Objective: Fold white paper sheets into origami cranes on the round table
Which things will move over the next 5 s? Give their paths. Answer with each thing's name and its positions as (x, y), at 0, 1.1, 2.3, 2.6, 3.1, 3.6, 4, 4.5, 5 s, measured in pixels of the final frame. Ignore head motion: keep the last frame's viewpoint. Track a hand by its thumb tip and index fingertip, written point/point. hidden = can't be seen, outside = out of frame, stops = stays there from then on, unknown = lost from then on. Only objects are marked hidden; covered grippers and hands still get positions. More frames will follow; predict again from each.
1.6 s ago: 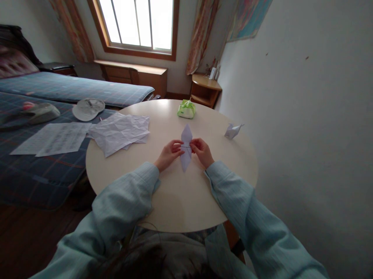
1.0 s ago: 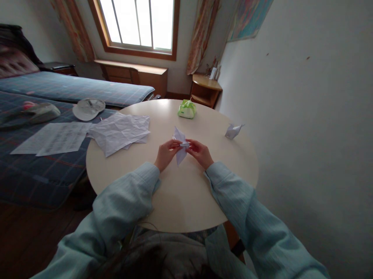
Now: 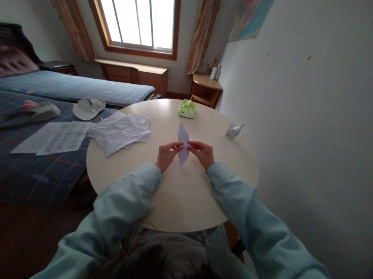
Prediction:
left hand: (183, 147)/(184, 144) (183, 146)/(182, 144) (182, 147)/(178, 141) (179, 149)/(182, 146) (176, 149)/(181, 149) (184, 149)/(180, 151) (183, 148)/(181, 147) (183, 147)/(181, 147) (185, 150)/(183, 151)
right hand: (187, 148)/(187, 143) (188, 146)/(189, 146) (188, 147)/(191, 145) (189, 148)/(189, 147) (188, 150)/(188, 149) (185, 149)/(189, 150) (185, 147)/(189, 149) (185, 148)/(189, 152) (187, 151)/(191, 158)

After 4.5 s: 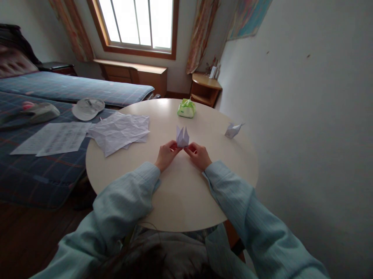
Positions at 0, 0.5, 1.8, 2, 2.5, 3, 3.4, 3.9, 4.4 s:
white paper origami crane: (182, 139) (186, 142) (188, 143) (189, 142) (185, 143) (186, 143) (185, 142) (187, 145) (182, 148)
left hand: (183, 147)/(180, 147) (184, 150)/(183, 151) (185, 150)/(183, 153) (184, 148)/(183, 152) (182, 152)/(180, 156) (183, 152)/(188, 152) (182, 149)/(181, 142) (184, 149)/(183, 149) (190, 156)/(194, 152)
right hand: (184, 148)/(188, 152) (186, 151)/(190, 157) (181, 153)/(187, 158) (183, 152)/(185, 156) (185, 153)/(188, 157) (188, 152)/(188, 158) (187, 151)/(186, 157) (183, 153)/(183, 156) (181, 160)/(181, 163)

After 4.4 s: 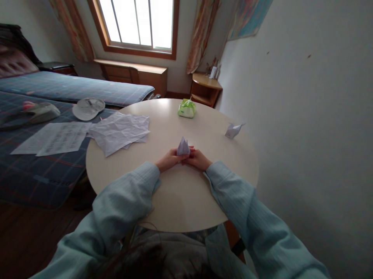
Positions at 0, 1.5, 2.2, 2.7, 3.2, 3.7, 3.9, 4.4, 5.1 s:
left hand: (191, 156)/(194, 152) (183, 141)/(188, 143) (180, 137)/(186, 139) (186, 146)/(189, 141) (189, 151)/(192, 149) (185, 143)/(188, 142) (181, 140)/(186, 138) (180, 138)/(185, 135) (183, 147)/(182, 147)
right hand: (181, 160)/(182, 163) (179, 161)/(185, 165) (179, 161)/(186, 165) (180, 161)/(183, 165) (180, 161)/(183, 165) (180, 161)/(185, 165) (180, 161)/(186, 165) (179, 160)/(186, 165) (185, 148)/(189, 152)

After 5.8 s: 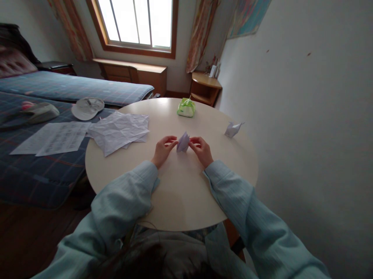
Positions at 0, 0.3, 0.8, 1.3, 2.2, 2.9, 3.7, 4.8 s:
left hand: (179, 142)/(177, 139) (179, 143)/(178, 142) (176, 143)/(176, 143) (180, 142)/(178, 142) (182, 146)/(183, 143) (181, 145)/(182, 145) (175, 141)/(175, 141) (178, 146)/(177, 145)

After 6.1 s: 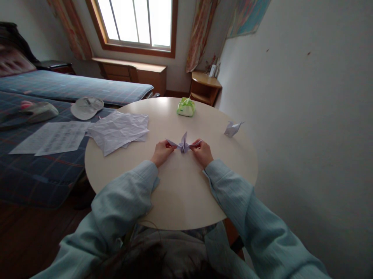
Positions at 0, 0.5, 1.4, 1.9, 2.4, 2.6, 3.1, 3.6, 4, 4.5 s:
left hand: (176, 147)/(176, 147) (176, 147)/(176, 147) (176, 147)/(176, 148) (176, 142)/(176, 144) (183, 146)/(182, 148) (184, 147)/(183, 148) (184, 144)/(184, 143) (184, 146)/(182, 147) stops
right hand: (190, 147)/(192, 147) (189, 148)/(192, 149) (190, 148)/(192, 149) (190, 144)/(191, 143) (186, 145)/(187, 146) (186, 145)/(187, 146) (185, 147)/(186, 148) (184, 148)/(185, 150) (185, 147)/(186, 149) (188, 144)/(189, 148)

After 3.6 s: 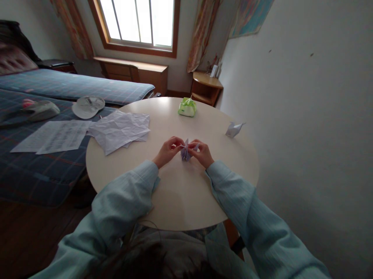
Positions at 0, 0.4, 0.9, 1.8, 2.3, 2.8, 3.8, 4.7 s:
left hand: (186, 146)/(183, 147) (183, 146)/(183, 146) (183, 145)/(182, 145) (184, 145)/(182, 146) (183, 145)/(183, 143) (183, 145)/(182, 145) (183, 146)/(183, 146) (176, 145)/(175, 146)

